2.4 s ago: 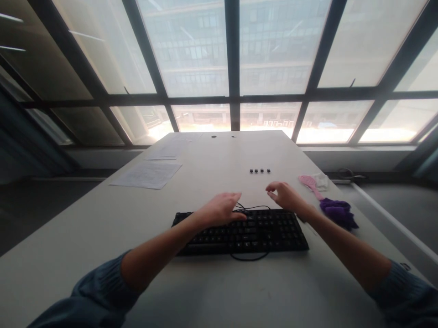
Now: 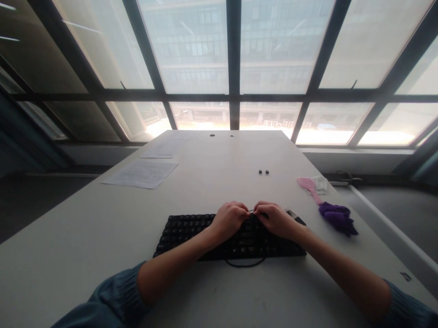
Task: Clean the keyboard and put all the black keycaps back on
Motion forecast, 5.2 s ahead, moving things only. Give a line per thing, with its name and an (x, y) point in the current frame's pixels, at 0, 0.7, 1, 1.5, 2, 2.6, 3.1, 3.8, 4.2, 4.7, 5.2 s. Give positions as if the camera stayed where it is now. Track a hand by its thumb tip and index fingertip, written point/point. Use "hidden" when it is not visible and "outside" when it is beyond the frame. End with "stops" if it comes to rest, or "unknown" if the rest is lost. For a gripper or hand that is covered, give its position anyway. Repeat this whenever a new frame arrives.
black keyboard: (233, 240) (233, 240) (233, 240) (233, 240) (233, 240) (233, 240) (233, 240) (233, 240) (233, 240) (233, 240) (238, 197)
black keycap: (260, 172) (260, 172) (260, 172) (260, 171) (258, 185) (261, 212) hidden hidden hidden hidden hidden
black keycap: (267, 172) (267, 172) (267, 172) (266, 171) (269, 185) (267, 213) hidden hidden hidden hidden hidden
left hand: (250, 215)/(252, 220) (249, 218)/(251, 214) (251, 183)/(252, 180) (260, 171)/(262, 171) (257, 187)/(260, 186) (259, 214)/(264, 214) (260, 214)/(263, 219) (263, 226)/(263, 222) (256, 210)/(256, 196) (156, 239)/(156, 223) (198, 205)/(192, 193)
right hand: (259, 216)/(255, 220) (261, 215)/(255, 216) (271, 178)/(268, 176) (267, 172)/(264, 172) (269, 186)/(267, 187) (270, 214)/(265, 215) (269, 215)/(264, 217) (267, 217)/(265, 222) (271, 211)/(265, 210) (297, 230)/(291, 220) (278, 189)/(284, 184)

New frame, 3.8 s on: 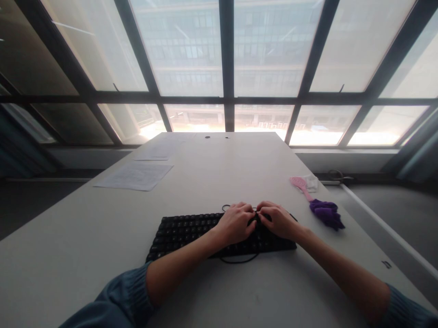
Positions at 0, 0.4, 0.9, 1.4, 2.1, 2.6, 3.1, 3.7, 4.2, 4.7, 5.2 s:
black keyboard: (224, 244) (224, 244) (224, 244) (233, 197) (249, 179) stops
purple cloth: (326, 213) (326, 213) (326, 213) (326, 213) (286, 214) (251, 215) (202, 203) (228, 246) (279, 259) (383, 294) (338, 262)
left hand: (257, 223)/(256, 220) (249, 208)/(249, 195) (150, 240)/(151, 224) (193, 206)/(187, 194) (200, 183)/(192, 174) (220, 227)/(222, 210) (206, 219)/(209, 207) (218, 275)/(227, 254) (282, 302)/(278, 268) unknown
right hand: (260, 215)/(259, 220) (264, 209)/(258, 208) (288, 227)/(284, 218) (271, 189)/(277, 184) (310, 193)/(311, 185) (255, 198)/(256, 201) (192, 232)/(186, 225) (247, 313)/(236, 310) outside (377, 318)/(368, 282) (351, 283)/(338, 256)

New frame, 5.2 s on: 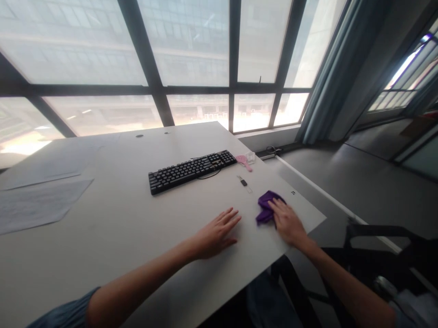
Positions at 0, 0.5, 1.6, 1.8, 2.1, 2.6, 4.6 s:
purple cloth: (270, 206) (206, 235) (221, 206) (241, 182) (244, 175) (251, 175) (251, 175)
left hand: (235, 241)/(241, 218) (189, 257)/(195, 228) (210, 203)/(215, 205) (222, 187)/(232, 177) (210, 192)/(209, 181) (163, 220)/(159, 207) (177, 227)/(182, 212)
right hand: (276, 213)/(269, 202) (193, 277)/(182, 247) (219, 199)/(221, 203) (242, 177)/(242, 179) (241, 177)/(241, 173) (199, 200)/(199, 189) unknown

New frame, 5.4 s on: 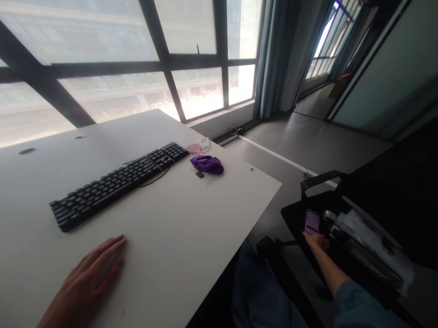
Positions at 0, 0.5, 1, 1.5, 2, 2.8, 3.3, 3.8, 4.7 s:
black keyboard: (125, 182) (125, 182) (125, 182) (125, 182) (125, 182) (125, 182) (138, 182) (140, 181) (82, 230)
left hand: (119, 263)/(123, 241) (119, 262)/(124, 241) (120, 263)/(124, 241) (120, 265)/(125, 243) (117, 268)/(125, 246) (96, 269)/(106, 249) (11, 243)/(13, 239) (16, 235)/(36, 227) outside
right hand: (303, 231)/(319, 234) (301, 192)/(308, 187) (137, 207)/(136, 200) (130, 220)/(121, 220) (135, 217)/(124, 219) (139, 212)/(128, 208) (157, 141)/(163, 141) (160, 145)/(170, 145) (138, 173)/(144, 177)

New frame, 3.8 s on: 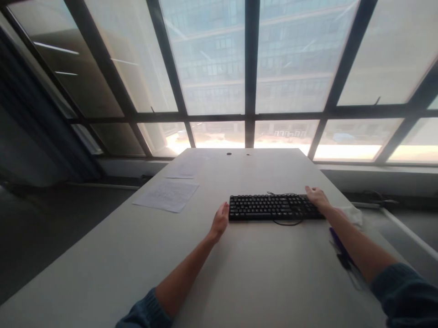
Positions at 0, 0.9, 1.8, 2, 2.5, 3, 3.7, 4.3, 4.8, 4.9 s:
black keyboard: (275, 207) (240, 219) (238, 219) (237, 219) (239, 222) (237, 208) (245, 192) (251, 194) (250, 193) (249, 191)
left hand: (226, 204)/(228, 201) (187, 220)/(189, 216) (189, 220)/(191, 216) (189, 220)/(191, 217) (189, 220)/(190, 216) (184, 199)/(191, 200) (190, 191)/(192, 184) (206, 199)/(200, 188) (209, 197)/(209, 192) (209, 196)/(207, 191)
right hand: (304, 187)/(310, 189) (287, 207)/(284, 208) (291, 211)/(285, 209) (291, 210)/(287, 208) (285, 211)/(284, 210) (290, 195)/(289, 192) (304, 191)/(304, 183) (313, 194)/(310, 193) (312, 193)/(305, 189) (308, 188)/(302, 184)

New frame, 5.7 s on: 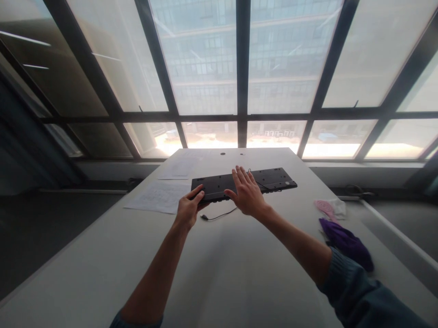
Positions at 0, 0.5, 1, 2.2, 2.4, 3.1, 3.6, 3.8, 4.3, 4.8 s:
black keyboard: (243, 184) (240, 188) (240, 183) (238, 219) (237, 217) (237, 218) (241, 225) (245, 229) (244, 228) (243, 231)
left hand: (204, 192)/(202, 185) (202, 193)/(201, 186) (194, 191)/(194, 183) unknown
right hand: (224, 191)/(231, 173) (231, 194)/(229, 189) (297, 191)/(303, 177) (282, 201)/(280, 208) (281, 201)/(278, 205) (279, 205)/(278, 207) (287, 213)/(288, 214) (291, 218)/(292, 214) (292, 218)/(291, 214) (317, 219)/(315, 212)

